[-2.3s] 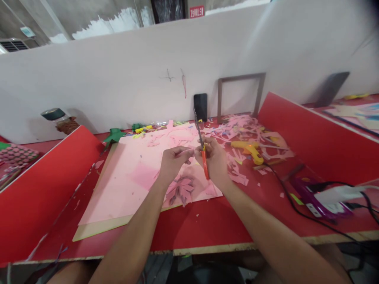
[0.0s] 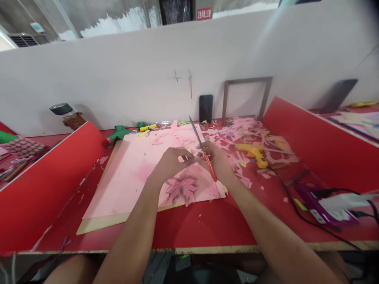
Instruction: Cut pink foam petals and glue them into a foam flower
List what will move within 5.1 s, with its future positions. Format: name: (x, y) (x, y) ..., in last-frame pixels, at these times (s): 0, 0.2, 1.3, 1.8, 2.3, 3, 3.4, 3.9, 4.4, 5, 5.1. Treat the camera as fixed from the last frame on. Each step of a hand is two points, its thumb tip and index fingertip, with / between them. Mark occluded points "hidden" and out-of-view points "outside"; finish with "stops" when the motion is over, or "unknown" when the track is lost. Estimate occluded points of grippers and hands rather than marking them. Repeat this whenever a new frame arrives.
scissors with red and yellow handles: (204, 151) (206, 147) (198, 162) (196, 162) (196, 162) (215, 143) (215, 143) (212, 143) (207, 146) (199, 157) (197, 157)
small pink foam strip: (195, 158) (193, 153) (180, 145) (180, 145) (180, 143) (193, 150) (198, 153) (198, 156) (195, 157) (164, 137) (162, 137)
left hand: (196, 159)/(195, 162) (190, 152)/(189, 155) (177, 143)/(178, 143) (177, 143)/(178, 145) (178, 140)/(178, 144) (191, 148)/(190, 152) (197, 151)/(196, 155) (198, 152)/(196, 157) (193, 156)/(193, 157) (164, 134)/(163, 138) (160, 133)/(159, 137)
right hand: (194, 159)/(197, 150) (197, 153)/(200, 146) (187, 167)/(193, 168) (188, 164)/(195, 170) (190, 164)/(196, 170) (198, 148)/(208, 144) (198, 148)/(207, 143) (198, 151)/(205, 144) (196, 159)/(200, 149) (192, 163)/(195, 163) (190, 166)/(194, 164)

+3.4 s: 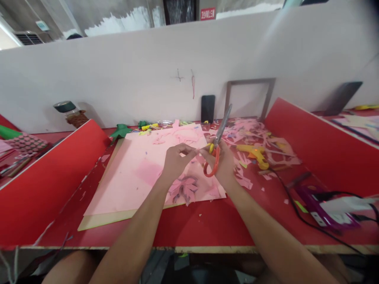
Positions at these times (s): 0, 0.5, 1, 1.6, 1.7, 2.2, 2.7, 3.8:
scissors with red and yellow handles: (216, 143) (214, 143) (208, 146) (200, 157) (197, 157) (192, 163) stops
small pink foam strip: (199, 153) (200, 156) (197, 156) (166, 136) (164, 136) (170, 137) (174, 138) (173, 139)
left hand: (198, 151)/(197, 155) (200, 152)/(197, 156) (194, 155)/(194, 157) (166, 133)/(164, 137) (162, 132)/(161, 136) (169, 134)/(169, 138) (176, 135)/(176, 142) (176, 136)/(176, 143)
right hand: (200, 148)/(208, 143) (199, 150)/(207, 144) (197, 159)/(201, 148) (193, 162)/(196, 163) (191, 166)/(195, 163) (187, 168)/(194, 171) (184, 166)/(188, 170) (183, 167)/(190, 173)

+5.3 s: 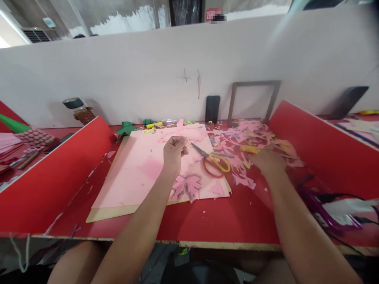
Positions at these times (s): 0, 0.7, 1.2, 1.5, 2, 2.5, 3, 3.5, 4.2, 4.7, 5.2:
yellow hot glue gun: (256, 151) (212, 162) (210, 163) (210, 163) (214, 159) (198, 163) (196, 164) (196, 164) (209, 155) (260, 149) hidden
small pink foam strip: (185, 140) (178, 140) (178, 140) (177, 140) (177, 139) (171, 140) stops
left hand: (190, 138)/(182, 142) (180, 138)/(174, 142) (180, 139)/(174, 142) (179, 139)/(174, 142) (178, 138)/(173, 141) (173, 136)/(169, 139) stops
right hand: (249, 154)/(270, 148) (215, 170)/(219, 166) (215, 170)/(218, 167) (214, 170)/(216, 167) (215, 168)/(223, 164) (203, 171)/(206, 168) (202, 171)/(202, 170) (202, 172)/(203, 171) (213, 163)/(217, 161) (255, 155)/(266, 152) unknown

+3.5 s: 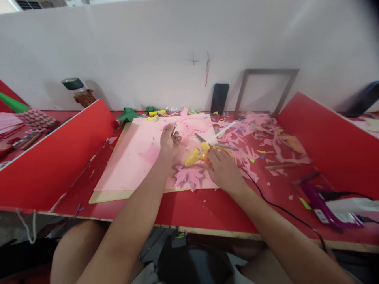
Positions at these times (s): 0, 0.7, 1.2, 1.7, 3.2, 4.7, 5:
yellow hot glue gun: (199, 153) (214, 144) (266, 142) hidden (263, 149) stops
small pink foam strip: (174, 129) (173, 130) (173, 131) (174, 130) (167, 153) stops
left hand: (176, 124)/(171, 127) (175, 123)/(171, 127) (175, 123)/(171, 127) (177, 123)/(172, 128) (168, 154)/(166, 152) stops
right hand: (204, 162)/(206, 162) (216, 154)/(221, 152) (260, 149)/(272, 146) unknown

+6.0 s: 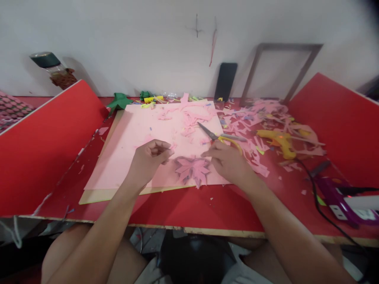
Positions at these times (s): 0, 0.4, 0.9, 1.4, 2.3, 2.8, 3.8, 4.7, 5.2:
small pink foam strip: (172, 149) (187, 161) (191, 161) (186, 160) (182, 160) (183, 159) (187, 158) (193, 159) hidden
left hand: (174, 152)/(169, 148) (191, 167)/(187, 159) (190, 169)/(192, 166) (185, 161)/(185, 158) (182, 160)/(185, 160) (180, 160)/(185, 160) (185, 158)/(185, 157) (190, 160)/(189, 158) (177, 156)/(178, 159)
right hand: (213, 156)/(201, 158) (196, 162)/(194, 164) (197, 156)/(203, 166) (202, 152)/(200, 149) (209, 153)/(206, 147) (208, 154)/(204, 148) (193, 158)/(191, 160) (197, 158)/(200, 159) (217, 144)/(213, 148)

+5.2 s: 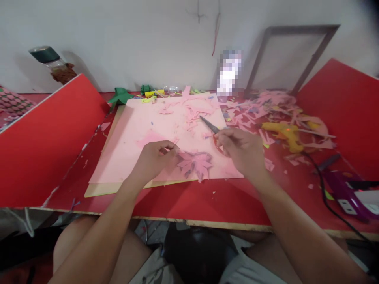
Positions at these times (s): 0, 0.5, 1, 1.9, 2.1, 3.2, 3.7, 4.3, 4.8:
left hand: (178, 150)/(179, 153) (182, 154)/(182, 155) (182, 154)/(182, 155) (180, 154)/(182, 154) (178, 153)/(185, 151) (178, 161)/(187, 157) (178, 162)/(186, 157) (178, 159)/(185, 154) (159, 136)/(159, 138)
right hand: (219, 136)/(215, 141) (215, 141)/(213, 145) (216, 142)/(214, 146) (215, 146)/(215, 148) (214, 142)/(212, 146) (213, 147)/(212, 152) (217, 144)/(214, 150) (216, 142)/(219, 150) (224, 133)/(223, 139)

